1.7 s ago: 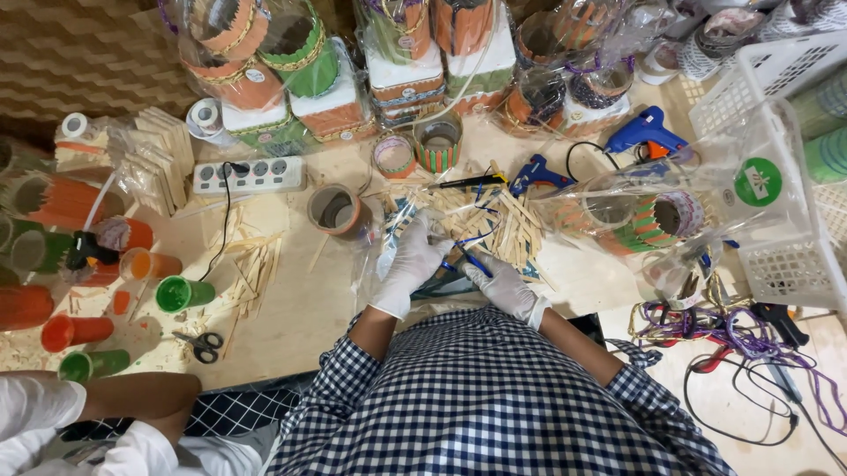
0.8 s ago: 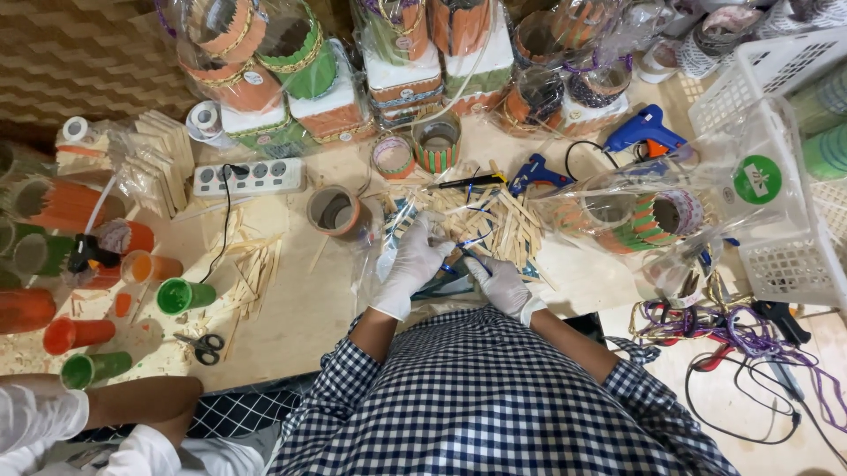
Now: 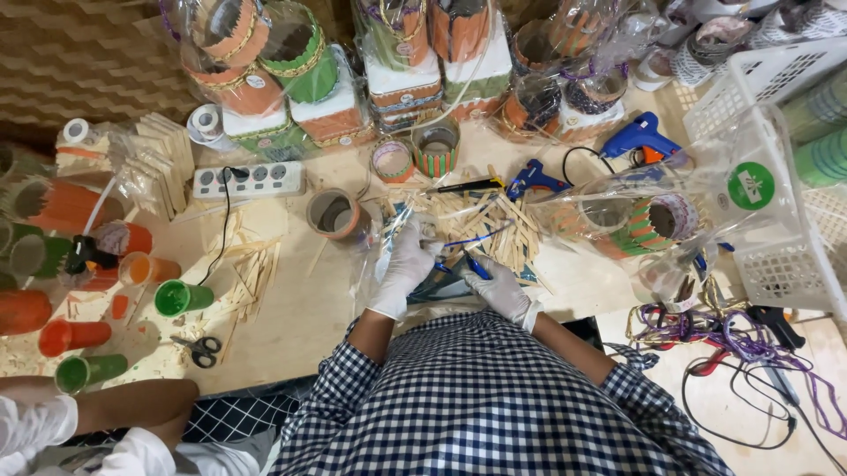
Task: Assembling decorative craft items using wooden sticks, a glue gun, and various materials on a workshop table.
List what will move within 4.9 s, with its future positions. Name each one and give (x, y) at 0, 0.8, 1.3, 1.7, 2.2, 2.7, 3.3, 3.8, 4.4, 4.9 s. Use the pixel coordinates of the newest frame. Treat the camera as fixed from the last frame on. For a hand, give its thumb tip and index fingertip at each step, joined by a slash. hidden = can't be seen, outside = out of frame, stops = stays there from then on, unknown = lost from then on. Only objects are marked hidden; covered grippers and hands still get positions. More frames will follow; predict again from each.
blue-handled cutting pliers: (472, 266) (472, 250) (497, 269) (484, 271) (482, 270) (485, 271) (487, 271) (487, 270) (482, 267) (472, 267)
left hand: (438, 239)/(435, 222) (445, 232)/(442, 234) (442, 243)/(442, 242) (448, 248)/(447, 245) (454, 250)/(453, 245) (452, 250)/(452, 244) (460, 256)/(456, 249) (460, 254)/(456, 247) (457, 251)/(453, 245) (448, 251)/(450, 247)
right hand: (462, 269)/(467, 260) (466, 252)/(468, 243) (486, 269)/(502, 257) (473, 272)/(485, 264) (469, 272)/(481, 267) (471, 273)/(466, 272) (471, 274)/(470, 268) (464, 274)/(465, 270) (466, 269)/(470, 268) (458, 272)/(459, 277)

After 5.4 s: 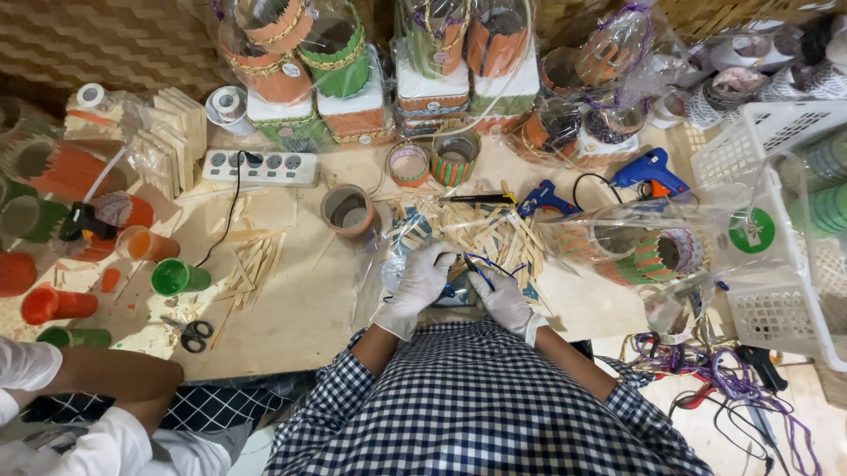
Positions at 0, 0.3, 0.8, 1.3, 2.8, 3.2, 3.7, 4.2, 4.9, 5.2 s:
blue-handled cutting pliers: (476, 272) (478, 276) (456, 274) (401, 255) (337, 254) stops
spool of blue ribbon: (394, 272) (394, 272) (403, 274) (372, 290) (300, 255) stops
short piece of blue ribbon: (503, 268) (473, 251) (438, 260) hidden hidden hidden (529, 286) (617, 247) (738, 194) hidden
left hand: (457, 256)/(459, 251) (426, 215)/(425, 212) (423, 307)/(409, 242) (394, 312)/(367, 263) (343, 259)/(301, 250) (487, 286)/(476, 266) (499, 273)/(504, 271) (548, 329)/(539, 240) (649, 221)/(633, 215) (625, 202)/(601, 183)
right hand: (466, 277)/(466, 272) (467, 283)/(471, 262) (449, 283)/(445, 259) (386, 271)/(389, 241) (506, 279)/(516, 275) (514, 275)/(516, 275) (563, 302)/(560, 293) (706, 392)/(691, 385) (737, 221)/(734, 215) (725, 296)/(762, 248)

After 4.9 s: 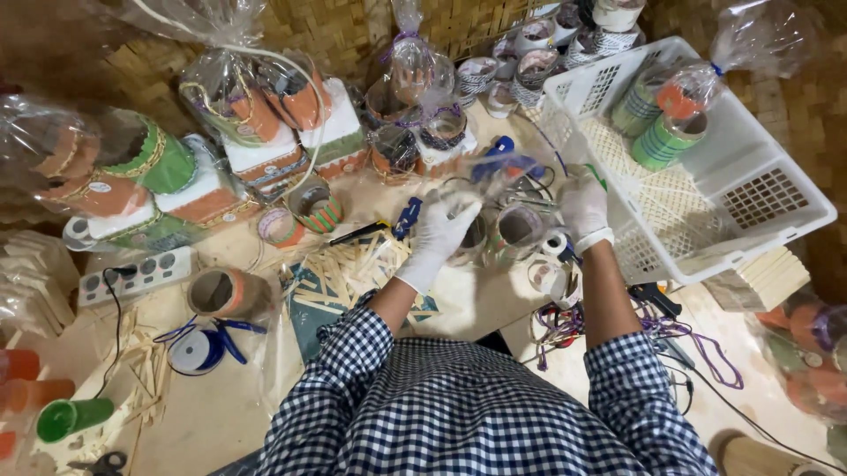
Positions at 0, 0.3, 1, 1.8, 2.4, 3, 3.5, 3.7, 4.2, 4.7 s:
left hand: (484, 207)/(473, 206) (466, 195)/(449, 184) (520, 218)/(504, 191) (531, 234)/(529, 189) (532, 209)/(528, 195) (542, 206)/(488, 166) (529, 202)/(509, 185) (525, 189)/(513, 161) (531, 192)/(516, 166) (523, 197)/(516, 194)
right hand: (564, 181)/(564, 175) (548, 255)/(565, 201) (518, 207)/(523, 197) (529, 192)/(531, 192) (550, 199)/(552, 195) (528, 194)/(532, 188) (528, 203)/(526, 193) (522, 208)/(525, 198) (506, 223)/(508, 225) (484, 221)/(490, 222)

